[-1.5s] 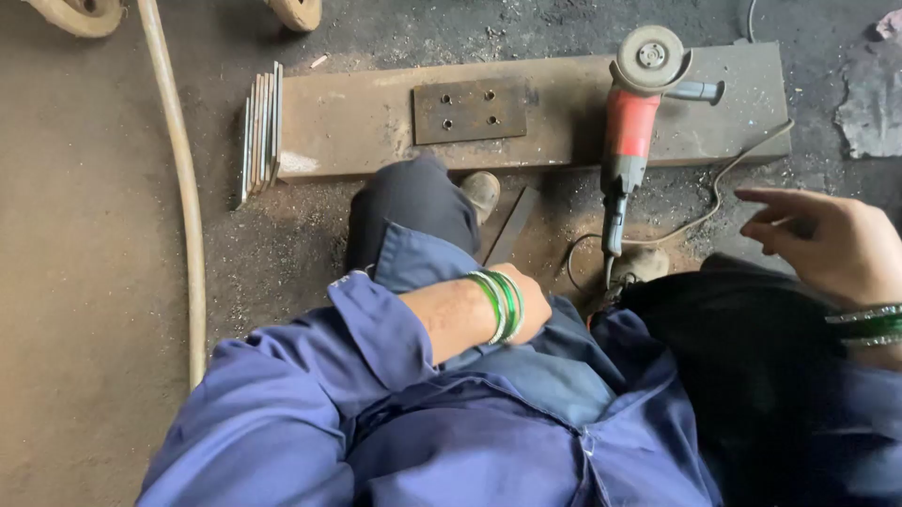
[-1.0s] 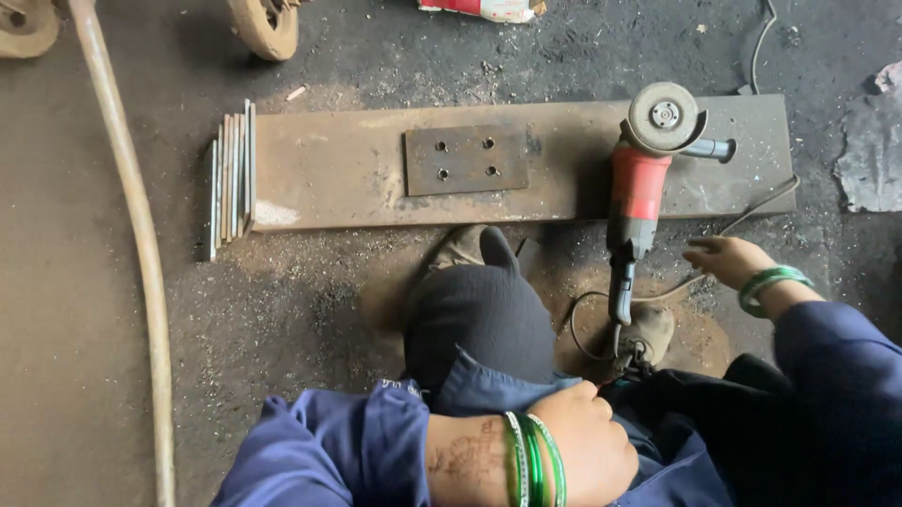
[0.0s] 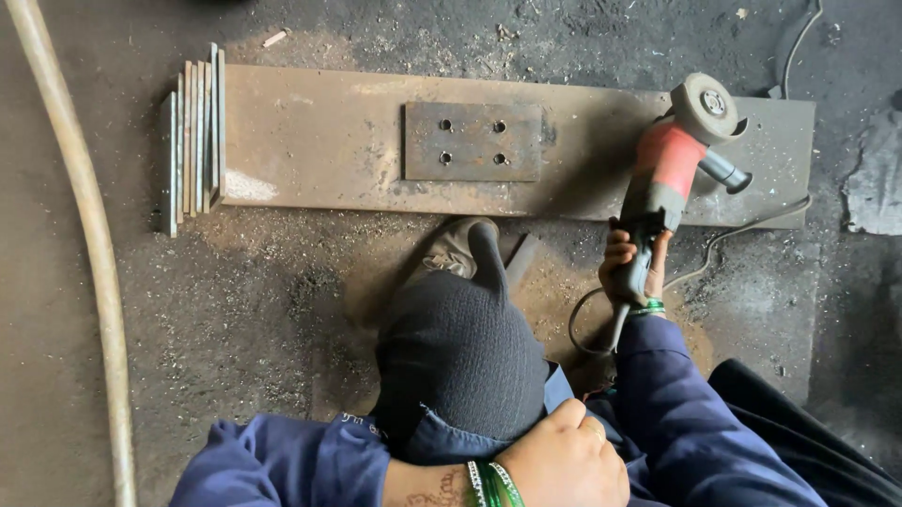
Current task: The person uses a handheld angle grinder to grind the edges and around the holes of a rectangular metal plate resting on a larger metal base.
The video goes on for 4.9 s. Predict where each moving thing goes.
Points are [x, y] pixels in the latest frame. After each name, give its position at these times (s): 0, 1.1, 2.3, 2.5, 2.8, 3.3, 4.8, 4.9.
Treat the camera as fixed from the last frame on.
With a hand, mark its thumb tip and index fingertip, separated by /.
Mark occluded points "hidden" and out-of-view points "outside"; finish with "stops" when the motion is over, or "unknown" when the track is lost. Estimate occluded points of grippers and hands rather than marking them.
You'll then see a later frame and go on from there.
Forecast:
red angle grinder: [668, 172] [554, 233] [539, 255] [532, 262] [524, 281] [503, 278] [572, 254] [573, 247]
left hand: [605, 487]/[586, 478] [605, 505]/[592, 490] [477, 206]/[452, 232] [474, 233]/[438, 233] [456, 266]/[438, 248] [442, 268]/[427, 252] [495, 237]/[484, 225] [496, 228]/[481, 219]
right hand: [675, 232]/[624, 232] [546, 323]/[554, 318] [543, 346]/[559, 322] [538, 355]/[538, 342] [540, 343]/[538, 331] [544, 346]/[544, 337] [602, 319]/[612, 323] [610, 315]/[628, 328]

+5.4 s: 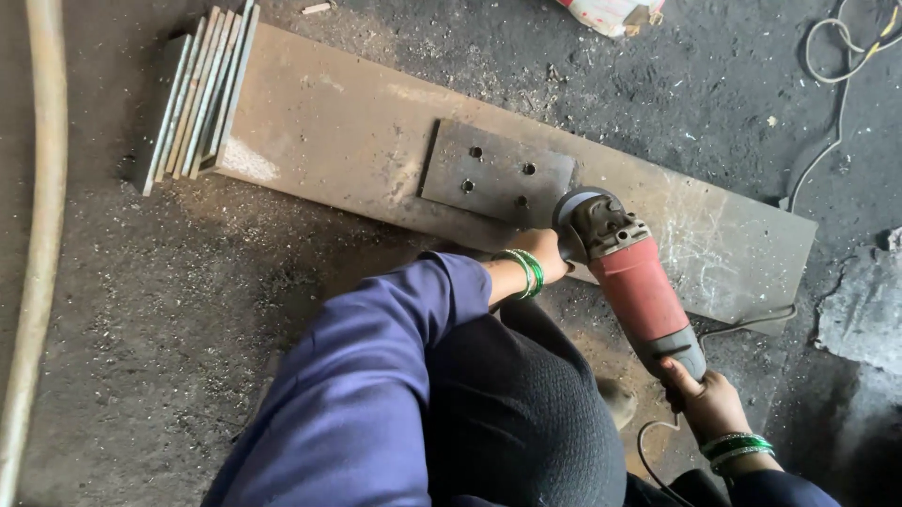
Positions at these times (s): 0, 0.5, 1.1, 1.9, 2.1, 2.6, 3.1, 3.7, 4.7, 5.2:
red angle grinder: [638, 290] [621, 291] [622, 289] [624, 272] [624, 270] [618, 267] [620, 264] [630, 278] [621, 260] [612, 257]
left hand: [574, 269]/[554, 251] [557, 275]/[538, 257] [548, 282]/[538, 271] [545, 252]/[537, 248] [545, 255]/[538, 252] [537, 256]/[529, 251] [539, 252]/[531, 248] [548, 262]/[540, 258] [544, 248]/[535, 243] [534, 245]/[526, 241]
right hand: [666, 360]/[676, 394] [653, 354]/[665, 390] [652, 345]/[681, 362] [667, 337]/[687, 384] [666, 334]/[687, 382] [661, 330]/[687, 377] [665, 327]/[691, 375] [670, 340]/[692, 386] [663, 329]/[684, 373] [657, 323]/[681, 369]

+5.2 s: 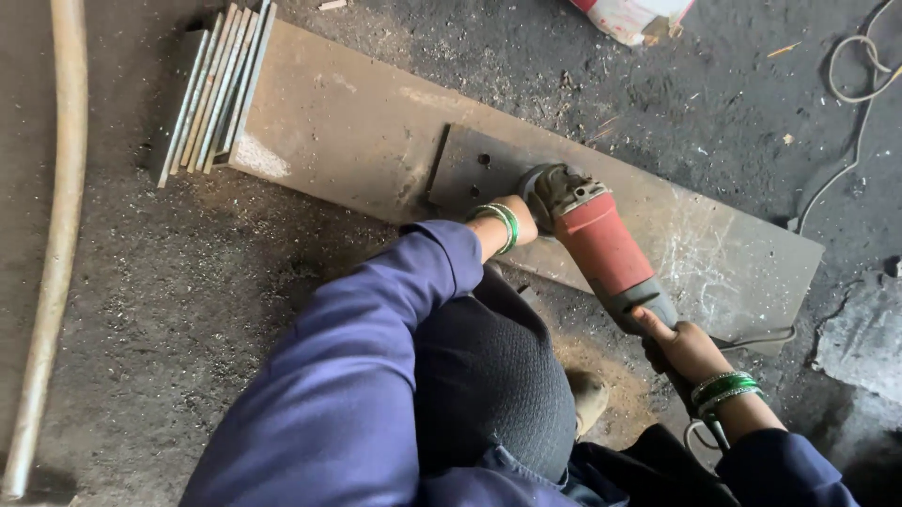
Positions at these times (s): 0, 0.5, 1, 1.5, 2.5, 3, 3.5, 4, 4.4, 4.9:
red angle grinder: [603, 245] [612, 266] [609, 249] [555, 237] [578, 232] [564, 225] [559, 209] [565, 212] [568, 219] [584, 225]
left hand: [527, 228]/[519, 223] [534, 246]/[527, 240] [533, 231]/[526, 228] [477, 233]/[472, 229] unknown
right hand: [641, 312]/[659, 358] [650, 324]/[664, 367] [649, 321]/[663, 364] [599, 301]/[624, 337] [612, 286]/[628, 322] [605, 287]/[624, 325] [605, 273]/[624, 311] [612, 275]/[632, 311] [616, 280]/[637, 313] [624, 279]/[646, 317]

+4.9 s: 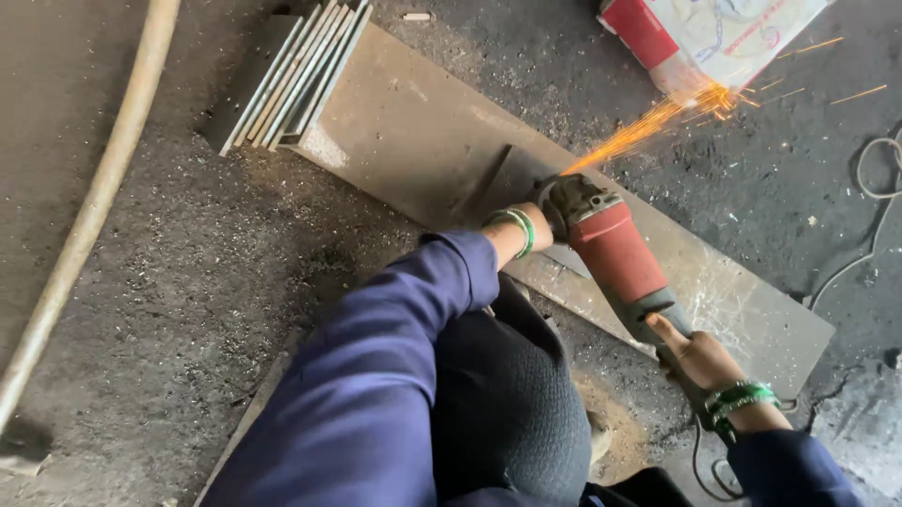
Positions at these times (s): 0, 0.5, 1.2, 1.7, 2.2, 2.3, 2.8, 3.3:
red angle grinder: [616, 253] [600, 232] [619, 236] [596, 244] [592, 250] [601, 266] [601, 278] [608, 258]
left hand: [537, 225]/[529, 220] [527, 218]/[518, 213] [545, 228]/[537, 225] [527, 224]/[518, 220] [524, 237]/[514, 233] [529, 251]/[519, 246] [527, 259]/[514, 250] [538, 247]/[524, 240]
right hand: [647, 311]/[660, 353] [638, 298]/[657, 343] [650, 305]/[662, 347] [639, 306]/[656, 347] [635, 320]/[650, 361] [640, 336]/[657, 379] [642, 340]/[664, 380] [642, 332]/[667, 379]

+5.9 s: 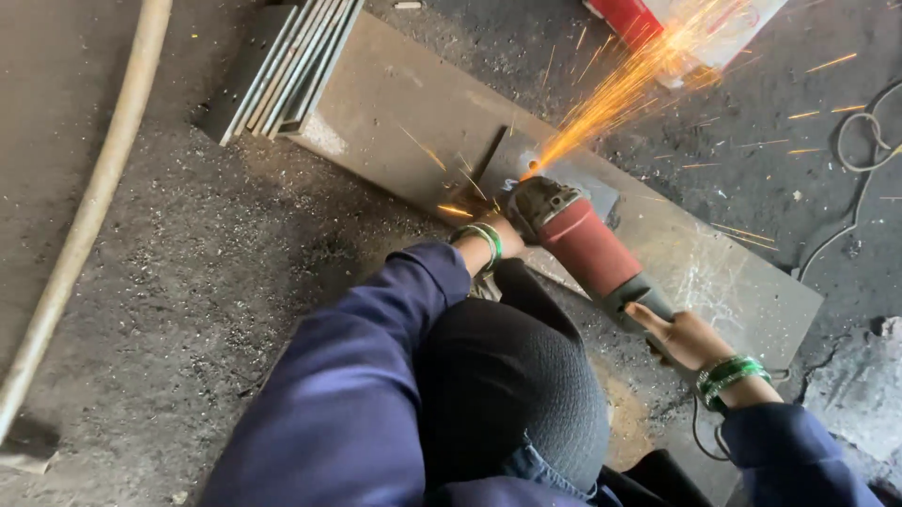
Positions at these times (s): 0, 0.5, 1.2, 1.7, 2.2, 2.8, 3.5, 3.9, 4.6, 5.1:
red angle grinder: [589, 249] [598, 260] [583, 257] [618, 257] [634, 298] [646, 308] [625, 306] [633, 304] [635, 290] [645, 317]
right hand: [635, 313]/[656, 352] [634, 319]/[655, 360] [627, 320]/[644, 356] [653, 321]/[668, 365] [672, 368]/[685, 420] [674, 369]/[684, 419] [662, 375]/[679, 419] [667, 372]/[679, 417] [671, 366]/[686, 416] [674, 378]/[688, 423]

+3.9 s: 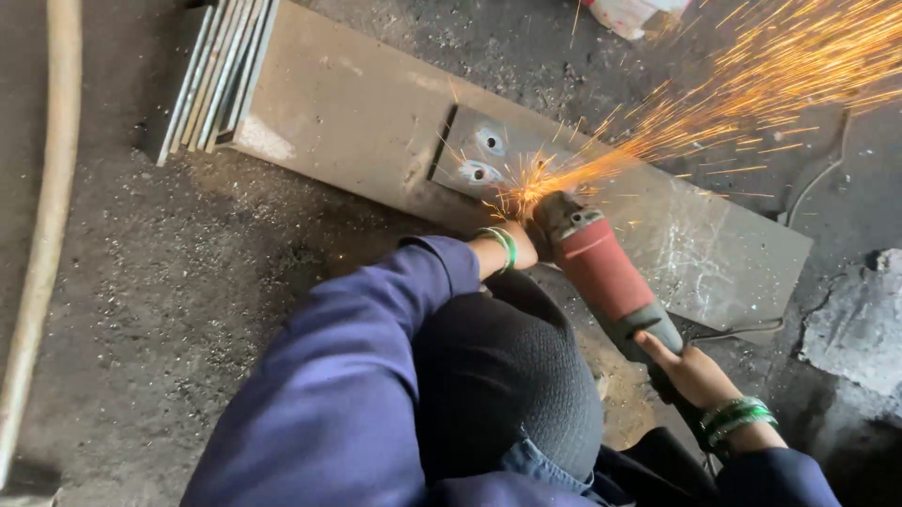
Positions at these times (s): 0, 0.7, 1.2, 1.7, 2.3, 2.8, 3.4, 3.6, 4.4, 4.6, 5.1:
red angle grinder: [603, 270] [603, 257] [617, 282] [596, 261] [596, 274] [601, 252] [603, 281] [610, 257] [597, 269] [606, 299] [622, 318]
right hand: [640, 336]/[659, 377] [644, 329]/[666, 375] [650, 340]/[670, 382] [632, 330]/[651, 375] [632, 331]/[651, 368] [637, 325]/[656, 371] [643, 337]/[663, 381] [646, 330]/[668, 377] [639, 340]/[661, 386] [645, 370]/[656, 417] [643, 404]/[632, 441]

